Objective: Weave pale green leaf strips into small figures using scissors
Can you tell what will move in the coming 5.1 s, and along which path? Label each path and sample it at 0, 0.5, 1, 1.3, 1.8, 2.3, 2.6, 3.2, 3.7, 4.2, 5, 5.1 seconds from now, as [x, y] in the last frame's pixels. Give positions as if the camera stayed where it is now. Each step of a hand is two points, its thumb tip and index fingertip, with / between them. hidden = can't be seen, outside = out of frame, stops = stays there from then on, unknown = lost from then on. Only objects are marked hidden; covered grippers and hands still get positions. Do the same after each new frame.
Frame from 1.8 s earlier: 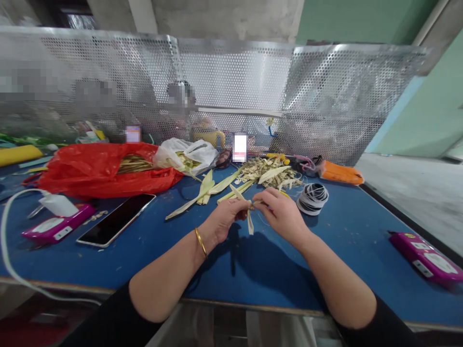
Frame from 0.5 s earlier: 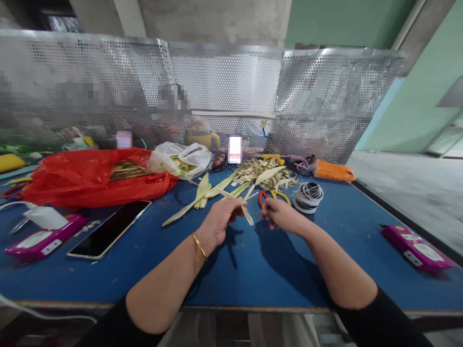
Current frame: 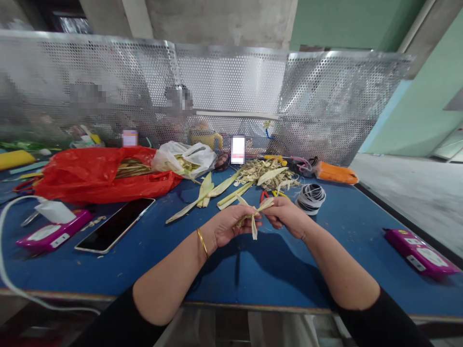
small woven leaf figure: [253, 214] [249, 207] [255, 213] [248, 207] [251, 213] [249, 211] [250, 212] [260, 217] [248, 202] [262, 220] [249, 207] [253, 214]
left hand: [256, 212]/[259, 213] [251, 205]/[255, 205] [258, 212]/[258, 214] [253, 204]/[250, 207] [257, 212]/[255, 216] [248, 208]/[252, 210] [251, 208]/[254, 211] [265, 217]/[264, 216] [249, 201]/[250, 203] [267, 224]/[263, 218] [252, 210]/[252, 214] [256, 218]/[255, 218]
right hand: [258, 211]/[264, 216] [260, 204]/[259, 208] [257, 206]/[258, 209] [257, 211]/[264, 217] [263, 206]/[265, 213] [267, 207]/[271, 214] [268, 206]/[272, 213] [261, 207]/[267, 211] [255, 217]/[265, 222] [261, 202]/[268, 209] [259, 208]/[264, 217] [260, 206]/[266, 214]

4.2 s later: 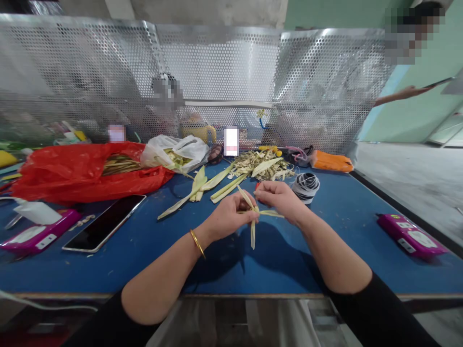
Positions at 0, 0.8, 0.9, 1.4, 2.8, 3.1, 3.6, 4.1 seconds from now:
small woven leaf figure: [255, 211] [242, 199] [245, 206] [247, 198] [246, 205] [251, 204] [241, 199] [247, 198]
left hand: [259, 215]/[255, 209] [245, 202]/[245, 206] [249, 210]/[249, 209] [251, 198]/[249, 196] [251, 211]/[249, 207] [257, 206]/[252, 202] [243, 203]/[244, 203] [253, 199]/[253, 198]
right hand: [253, 194]/[261, 200] [251, 199]/[256, 208] [253, 197]/[259, 205] [248, 202]/[253, 209] [252, 198]/[257, 206] [252, 199]/[257, 204] [249, 201]/[257, 208] [252, 198]/[257, 204]

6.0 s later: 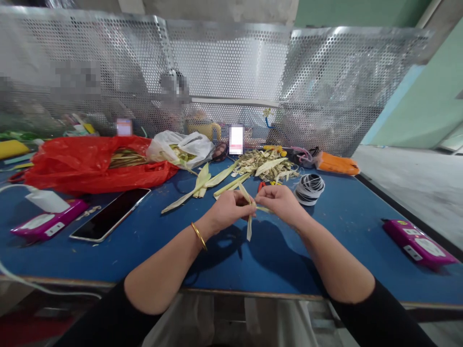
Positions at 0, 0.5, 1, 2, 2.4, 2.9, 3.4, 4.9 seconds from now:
small woven leaf figure: [252, 206] [248, 195] [247, 197] [246, 199] [248, 202] [242, 205] [240, 205] [237, 191]
red and yellow scissors: [268, 183] [268, 183] [268, 183] [268, 183] [268, 183] [268, 183] [268, 183] [278, 217]
left hand: [257, 209]/[256, 207] [252, 194]/[250, 195] [252, 196]/[251, 198] [247, 196]/[250, 194] [254, 198]/[251, 203] [250, 203]/[245, 207] [248, 202]/[240, 209] [241, 187]/[243, 196]
right hand: [255, 200]/[258, 206] [252, 201]/[251, 204] [263, 187]/[263, 196] [253, 195]/[257, 202] [260, 188]/[262, 196] [250, 202]/[245, 205] [257, 199]/[252, 203] [297, 228]/[271, 221]

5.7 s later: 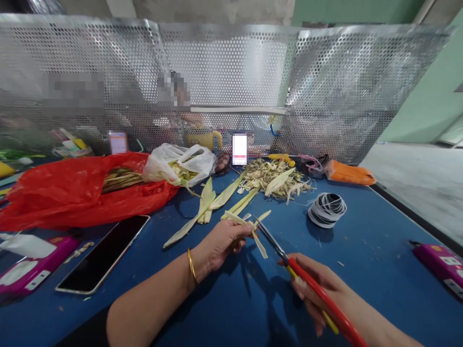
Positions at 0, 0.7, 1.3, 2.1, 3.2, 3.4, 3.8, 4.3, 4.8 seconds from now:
small woven leaf figure: [252, 227] [255, 231] [256, 231] [255, 230] [254, 234] [258, 237] [261, 245] [262, 246] [251, 224]
red and yellow scissors: [291, 265] [290, 269] [301, 262] [308, 264] [308, 272] [311, 264] [306, 268] [303, 267] [311, 277]
left hand: [259, 228]/[256, 234] [260, 231]/[259, 237] [263, 229]/[257, 231] [258, 234]/[254, 235] [259, 239]/[251, 230] [262, 240]/[254, 235] [262, 239]/[263, 249] [265, 240]/[267, 248] [257, 225]/[255, 222]
right hand: [290, 278]/[278, 262] [281, 282]/[281, 285] [301, 298]/[289, 250] [313, 286]/[296, 249] [312, 288]/[294, 260] [312, 299]/[298, 253] [309, 296]/[294, 255] [304, 284]/[290, 259] [319, 321]/[299, 262]

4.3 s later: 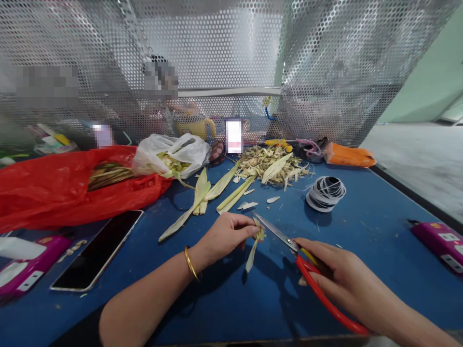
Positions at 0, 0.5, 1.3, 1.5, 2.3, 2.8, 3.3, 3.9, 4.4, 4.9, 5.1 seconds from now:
small woven leaf figure: [258, 234] [247, 213] [248, 214] [250, 214] [250, 214] [247, 216] [265, 162] hidden hidden hidden hidden
red and yellow scissors: [301, 254] [310, 263] [304, 255] [303, 255] [309, 252] [307, 240] [308, 238] [319, 235] [318, 236] [314, 238] [312, 234]
short pale leaf piece: [276, 168] [276, 168] [276, 168] [276, 168] [276, 168] [276, 168] [276, 168] [276, 168] [283, 153] [312, 187] [312, 187]
left hand: [261, 229]/[264, 236] [253, 214]/[251, 210] [256, 217]/[248, 211] [256, 217]/[248, 210] [253, 214]/[253, 212] [254, 218]/[253, 217] [262, 157]/[268, 165] [278, 192]/[285, 192] [275, 160]/[275, 161] unknown
right hand: [302, 270]/[287, 245] [317, 304]/[297, 248] [310, 275]/[296, 240] [312, 276]/[297, 241] [311, 270]/[301, 240] [311, 250]/[309, 231] [312, 250]/[310, 230] [322, 251]/[322, 230] [323, 253]/[320, 230] [318, 253]/[318, 230] [317, 248]/[314, 228]

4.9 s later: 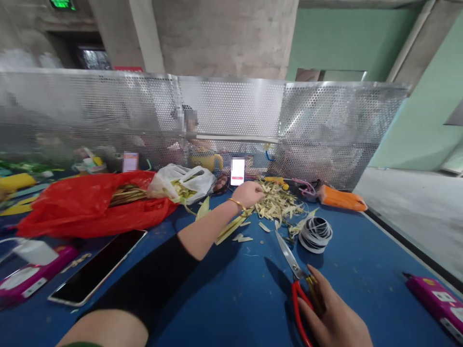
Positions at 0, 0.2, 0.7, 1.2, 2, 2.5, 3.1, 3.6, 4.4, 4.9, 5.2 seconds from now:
red and yellow scissors: [300, 277] [298, 273] [270, 247] [285, 277] [285, 277] [285, 277] [285, 277] [285, 277] [270, 242] [258, 254] [269, 249]
wide pale green leaf: [223, 212] [224, 211] [226, 210] [237, 197] [252, 238] [242, 233] [226, 220] [222, 207] [209, 197] [214, 200] [220, 204]
right hand: [304, 295]/[306, 269] [304, 289]/[303, 268] [270, 243]/[273, 245] [246, 238]/[247, 219] [235, 247]/[242, 248] [235, 248]/[244, 253] [234, 251]/[246, 258] [275, 230]/[278, 234] [271, 245]/[267, 235] [267, 225]/[260, 237] [270, 221]/[265, 233]

